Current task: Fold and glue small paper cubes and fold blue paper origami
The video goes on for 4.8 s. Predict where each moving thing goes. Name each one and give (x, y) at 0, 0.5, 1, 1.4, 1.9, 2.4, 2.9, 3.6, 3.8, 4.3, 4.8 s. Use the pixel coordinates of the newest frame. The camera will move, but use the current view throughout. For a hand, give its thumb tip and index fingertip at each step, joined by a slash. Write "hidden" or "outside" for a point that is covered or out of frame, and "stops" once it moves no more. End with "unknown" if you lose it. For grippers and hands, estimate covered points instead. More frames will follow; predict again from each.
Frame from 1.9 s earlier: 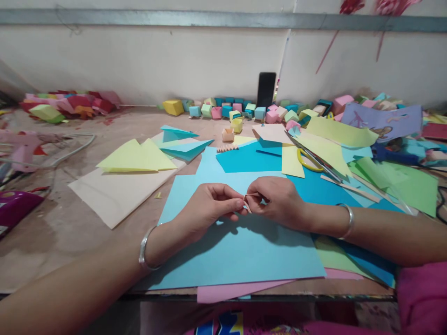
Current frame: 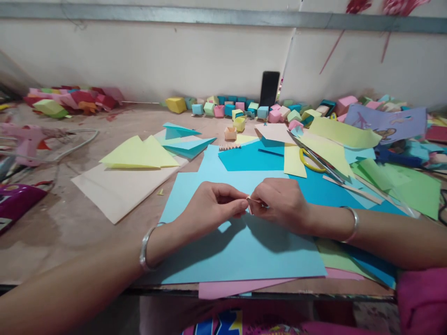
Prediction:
small peach paper strip: (249, 204) (244, 199) (243, 195) (247, 201) (251, 208) (244, 187) (246, 189) (248, 196) stops
left hand: (251, 205)/(251, 206) (248, 195)/(247, 203) (247, 194)/(245, 194) (246, 202)/(239, 188) (247, 216)/(249, 208) (244, 184)/(244, 188) (244, 194)/(243, 188) (245, 201)/(247, 199) (243, 202)/(245, 200) (242, 202)/(244, 198) (247, 200)/(244, 195)
right hand: (253, 196)/(259, 207) (249, 202)/(248, 206) (256, 199)/(240, 197) (248, 198)/(255, 202) (258, 216)/(268, 223) (251, 183)/(247, 192) (244, 195)/(243, 191) (247, 202)/(251, 204) (247, 202)/(250, 203) (247, 202)/(251, 203) (243, 202)/(250, 198)

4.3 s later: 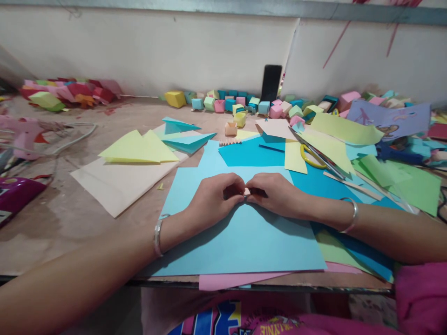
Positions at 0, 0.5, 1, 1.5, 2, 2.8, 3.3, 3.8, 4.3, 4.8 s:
small peach paper strip: (247, 192) (246, 189) (244, 187) (246, 182) (246, 182) (239, 172) (247, 182) (248, 191) (242, 184) (245, 183)
blue hot glue gun: (395, 154) (395, 154) (395, 154) (395, 154) (395, 154) (395, 154) (395, 154) (395, 154) (384, 142) (439, 149)
left hand: (242, 197)/(244, 193) (247, 195)/(244, 190) (244, 188)/(243, 192) (243, 188)/(243, 193) (242, 189)/(244, 194) (239, 182)/(243, 183) (253, 192)/(242, 169) (243, 199)/(240, 195) (245, 193)/(237, 193) (248, 189)/(234, 188)
right hand: (247, 197)/(251, 198) (243, 197)/(250, 193) (246, 186)/(249, 187) (249, 177)/(245, 179) (251, 177)/(249, 180) (248, 170)/(238, 166) (254, 183)/(252, 186) (322, 166)/(309, 165) (384, 151)/(391, 142) (437, 158)/(438, 146)

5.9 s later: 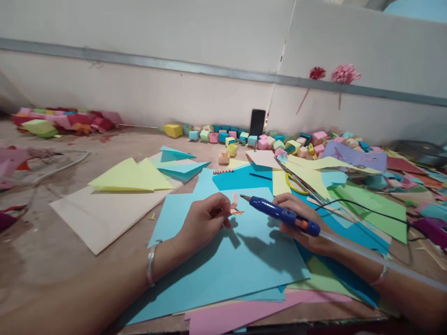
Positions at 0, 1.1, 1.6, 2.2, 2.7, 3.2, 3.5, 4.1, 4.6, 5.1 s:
small peach paper strip: (235, 207) (236, 210) (236, 210) (236, 208) (245, 218) (262, 219) (268, 233) (270, 234) (270, 230) (268, 226)
blue hot glue gun: (281, 213) (279, 228) (278, 226) (282, 226) (311, 200) (318, 196) (298, 212) (298, 213) (296, 213) (299, 206)
left hand: (228, 213)/(226, 218) (225, 216)/(230, 218) (227, 216)/(231, 219) (230, 212)/(223, 208) (240, 221)/(242, 225) (265, 222)/(257, 226) (252, 235)/(262, 238) (266, 242)/(268, 242) (267, 236)/(266, 243) (272, 231)/(268, 226)
right hand: (278, 229)/(276, 219) (274, 237)/(284, 235) (275, 236)/(283, 234) (277, 234)/(282, 231) (281, 220)/(290, 215) (289, 220)/(297, 210) (277, 250)/(274, 216) (275, 238)/(273, 220) (274, 233)/(275, 222) (276, 225)/(279, 222)

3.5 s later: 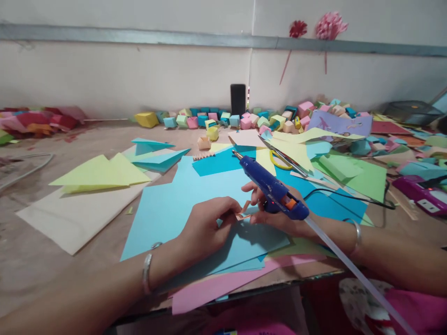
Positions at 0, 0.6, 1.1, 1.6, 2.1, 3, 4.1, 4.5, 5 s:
small peach paper strip: (244, 213) (245, 214) (246, 210) (244, 206) (245, 213) (249, 212) (225, 195) stops
blue hot glue gun: (272, 188) (272, 190) (271, 190) (274, 182) (270, 183) (264, 186) (270, 201) stops
left hand: (229, 216)/(239, 218) (242, 222)/(245, 221) (242, 216)/(243, 222) (246, 210)/(245, 206) (247, 220)/(247, 221) (237, 213)/(246, 219) (222, 195)/(221, 198) (223, 199)/(223, 201) (223, 200)/(223, 202)
right hand: (251, 227)/(249, 196) (250, 217)/(249, 200) (249, 212)/(251, 201) (251, 204)/(255, 200) (250, 204)/(252, 198) (249, 214)/(250, 203) (268, 211)/(277, 214) stops

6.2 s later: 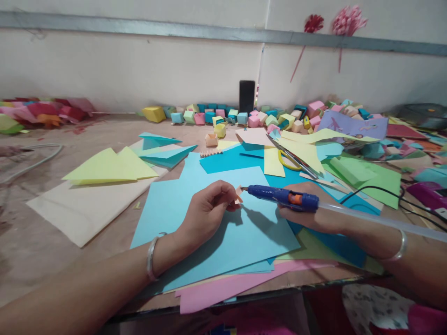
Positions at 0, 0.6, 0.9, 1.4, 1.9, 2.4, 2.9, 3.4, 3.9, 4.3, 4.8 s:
small peach paper strip: (238, 196) (255, 212) (257, 214) (257, 221) (258, 214) (254, 223) (257, 224) (259, 226) (259, 232) (258, 231) (258, 220)
blue hot glue gun: (283, 196) (279, 191) (280, 196) (281, 198) (280, 196) (275, 204) (283, 192) (280, 190) (271, 200) (269, 199) (277, 195)
left hand: (233, 200)/(236, 203) (245, 214)/(244, 209) (245, 219)/(248, 215) (248, 223)/(252, 222) (252, 220)/(251, 226) (252, 228)/(253, 232) (263, 231)/(252, 235) (258, 229)/(258, 231) (265, 234)/(259, 232) (262, 233)/(256, 232) (257, 224)/(256, 228)
right hand: (283, 211)/(288, 215) (258, 229)/(261, 203) (259, 225)/(262, 210) (257, 223)/(269, 220) (260, 221)/(268, 214) (258, 232)/(262, 221) (260, 227)/(274, 219) (260, 225)/(270, 224) (255, 238)/(258, 224) (253, 240)/(261, 225) (260, 220)/(264, 214)

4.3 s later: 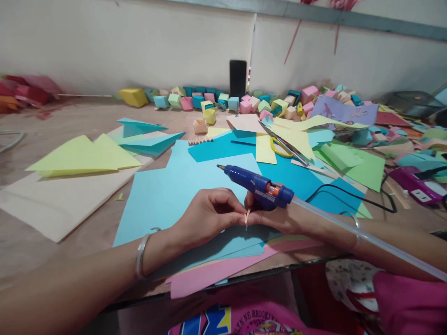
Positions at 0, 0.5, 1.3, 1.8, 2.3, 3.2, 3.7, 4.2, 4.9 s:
small peach paper strip: (247, 218) (248, 207) (248, 208) (246, 204) (249, 206) (235, 201) (240, 197) (232, 187) (228, 178)
blue hot glue gun: (258, 186) (267, 182) (265, 193) (268, 193) (260, 199) (269, 198) (268, 194) (252, 162) (252, 154)
left hand: (251, 220)/(245, 219) (246, 211)/(245, 215) (244, 210)/(245, 214) (242, 206)/(242, 212) (246, 209)/(249, 212) (244, 204)/(239, 199) (235, 198)/(236, 203) (231, 186)/(229, 193) (228, 179)/(226, 180)
right hand: (242, 227)/(251, 212) (250, 208)/(254, 201) (252, 208)/(256, 204) (251, 205)/(254, 204) (252, 206)/(259, 207) (252, 207)/(251, 205) (251, 208)/(249, 202) (236, 192)/(240, 185) (230, 178)/(237, 176)

